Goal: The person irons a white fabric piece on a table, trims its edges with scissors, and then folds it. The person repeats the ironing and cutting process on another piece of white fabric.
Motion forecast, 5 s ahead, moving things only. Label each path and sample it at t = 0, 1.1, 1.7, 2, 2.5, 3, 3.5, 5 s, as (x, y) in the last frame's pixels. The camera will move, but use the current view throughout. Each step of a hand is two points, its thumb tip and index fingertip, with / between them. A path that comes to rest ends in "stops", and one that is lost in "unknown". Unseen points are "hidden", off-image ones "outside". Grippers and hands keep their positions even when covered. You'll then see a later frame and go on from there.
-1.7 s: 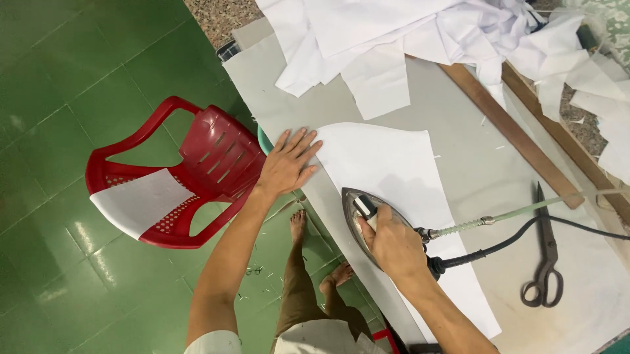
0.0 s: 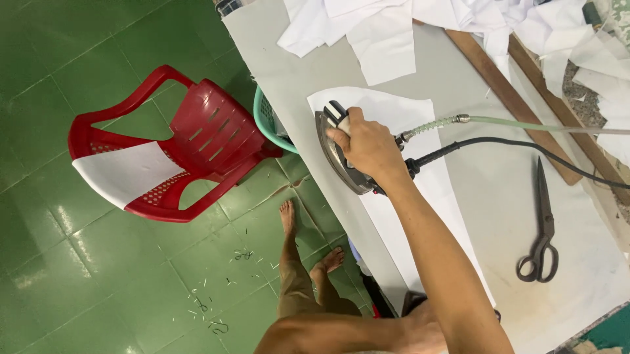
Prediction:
steam iron: (352, 152) (315, 93) (333, 124) (327, 116) (320, 105) (316, 98) (324, 90) (401, 243)
black rectangular pressing block: hidden (371, 198) (375, 223) (377, 221) (377, 216) (374, 215) (226, 120) (320, 111)
right hand: (333, 131)/(351, 122) (291, 69)/(316, 72) (309, 106)/(331, 109) (305, 97)/(327, 102) (296, 85)/(322, 85) (294, 81)/(321, 83) (297, 80)/(310, 66) (378, 224)/(400, 222)

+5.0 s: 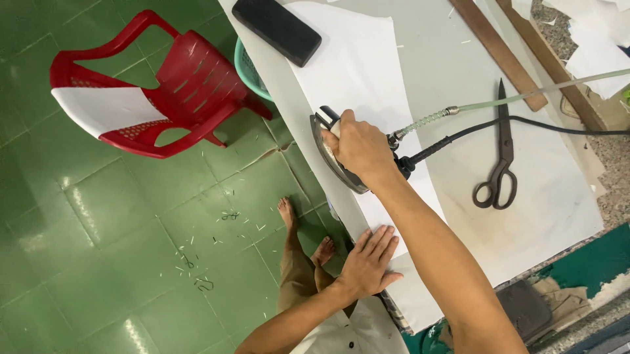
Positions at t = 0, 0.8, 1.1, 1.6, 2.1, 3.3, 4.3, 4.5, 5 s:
steam iron: (348, 154) (362, 183) (372, 205) (386, 235) (397, 231) (298, 0) (420, 222) (426, 234) (430, 238)
black rectangular pressing block: (278, 28) (278, 28) (278, 28) (278, 28) (278, 28) outside (357, 40) stops
large tailor's scissors: (504, 149) (504, 149) (504, 149) (504, 149) (504, 149) (504, 149) (504, 149) (504, 149) (523, 120)
left hand: (403, 275)/(396, 237) (405, 277)/(400, 238) (406, 285)/(404, 251) (374, 330)/(381, 311) (310, 175)/(315, 158) outside (410, 94)/(426, 81) (465, 138)/(483, 138) (503, 116)/(522, 107)
right hand: (324, 132)/(348, 134) (342, 160)/(362, 162) (355, 184)/(376, 186) (373, 215)/(393, 218) (373, 218)/(389, 213) outside (447, 207)/(435, 233) (455, 225)/(443, 246) (452, 225)/(442, 248)

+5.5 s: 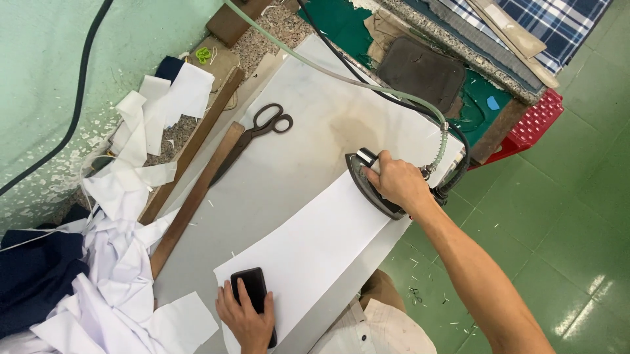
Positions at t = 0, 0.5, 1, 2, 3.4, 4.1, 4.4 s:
steam iron: (381, 185) (386, 178) (373, 119) (380, 118) (378, 118) (330, 219) (270, 298)
black rectangular pressing block: (253, 305) (261, 285) (367, 184) (268, 287) (268, 287) (252, 306) outside
left hand: (269, 290)/(240, 280) (278, 278)/(258, 266) (384, 187)/(365, 172) (406, 182)/(373, 174) (412, 176)/(395, 174) (273, 286)/(251, 281) (260, 346)/outside
right hand: (365, 169)/(386, 172) (368, 162)/(390, 161) (353, 112)/(368, 99) (359, 116)/(369, 98) (358, 116)/(369, 98) (322, 229)/(315, 206) (271, 322)/(264, 299)

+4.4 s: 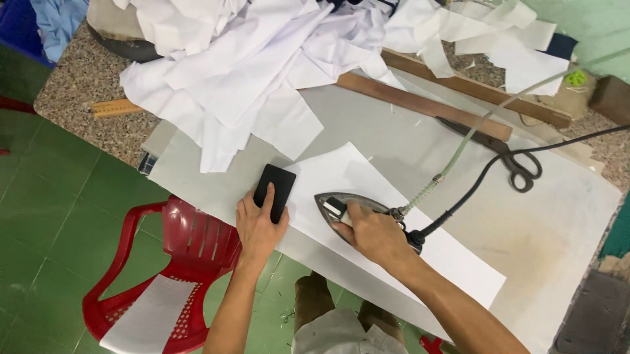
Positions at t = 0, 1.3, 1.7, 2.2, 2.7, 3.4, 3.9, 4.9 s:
steam iron: (360, 218) (358, 176) (409, 221) (426, 232) (413, 236) (297, 198) (316, 225) (477, 327)
black rectangular pressing block: (271, 199) (289, 184) (343, 176) (347, 177) (296, 182) (221, 172) (233, 186) (391, 284)
left hand: (284, 207)/(272, 184) (303, 196)/(301, 173) (345, 188)/(350, 165) (349, 189)/(352, 165) (302, 195)/(305, 171) (234, 179)/(229, 161) (248, 203)/(255, 181) (363, 300)/(406, 279)
right hand: (340, 226)/(352, 210) (344, 155)/(363, 163) (399, 200)/(413, 213) (423, 214)/(436, 229) (405, 226)/(422, 226) (262, 207)/(278, 195) (283, 241)/(298, 228) (463, 343)/(472, 325)

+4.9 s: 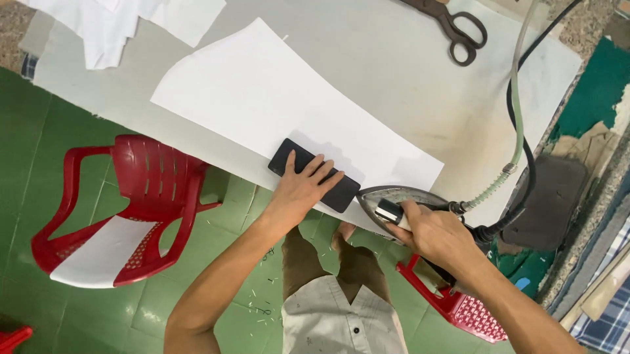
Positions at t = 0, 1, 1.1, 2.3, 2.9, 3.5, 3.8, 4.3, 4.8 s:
steam iron: (408, 211) (410, 217) (418, 220) (277, 71) (423, 189) (569, 215) (570, 204) (622, 209) hidden
black rectangular pressing block: (314, 175) (289, 167) (302, 171) (187, 83) (327, 111) (437, 186) stops
left hand: (295, 201)/(338, 175) (285, 189)/(311, 157) (295, 196)/(323, 164) (202, 98)/(194, 67) (330, 132)/(341, 102) (448, 207)/(447, 177) (444, 206)/(445, 175) (424, 187)/(416, 151) (211, 97)/(178, 78)
right hand: (392, 228)/(405, 212) (380, 231)/(395, 219) (389, 235)/(403, 221) (256, 55)/(275, 68) (430, 163)/(433, 185) (581, 190)/(583, 209) (581, 189)/(598, 193) (532, 168)/(557, 152) (459, 55)/(453, 29)

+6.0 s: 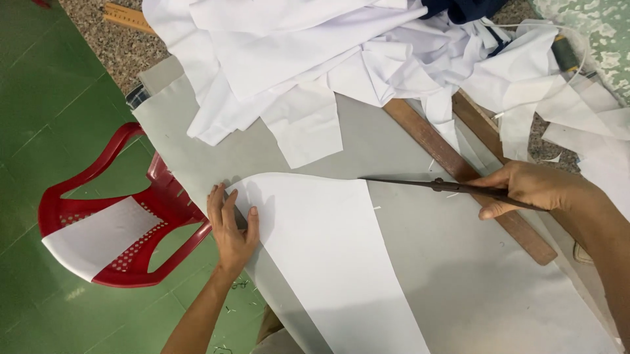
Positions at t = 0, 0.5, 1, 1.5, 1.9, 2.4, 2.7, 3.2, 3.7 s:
large tailor's scissors: (455, 187) (455, 180) (454, 179) (447, 176) (447, 176) (442, 174) (451, 184) (435, 241) (423, 238)
left hand: (254, 208)/(238, 193) (303, 250)/(298, 241) (305, 247)/(299, 238) (318, 220)/(312, 209) (320, 219)/(313, 206) stops
right hand: (480, 217)/(461, 190) (482, 211)/(467, 180) (481, 204)/(460, 181) (474, 204)/(454, 179) (475, 201)/(455, 178) (470, 200)/(450, 178) (476, 211)/(460, 188) (451, 270)/(444, 269) (431, 266)/(441, 267)

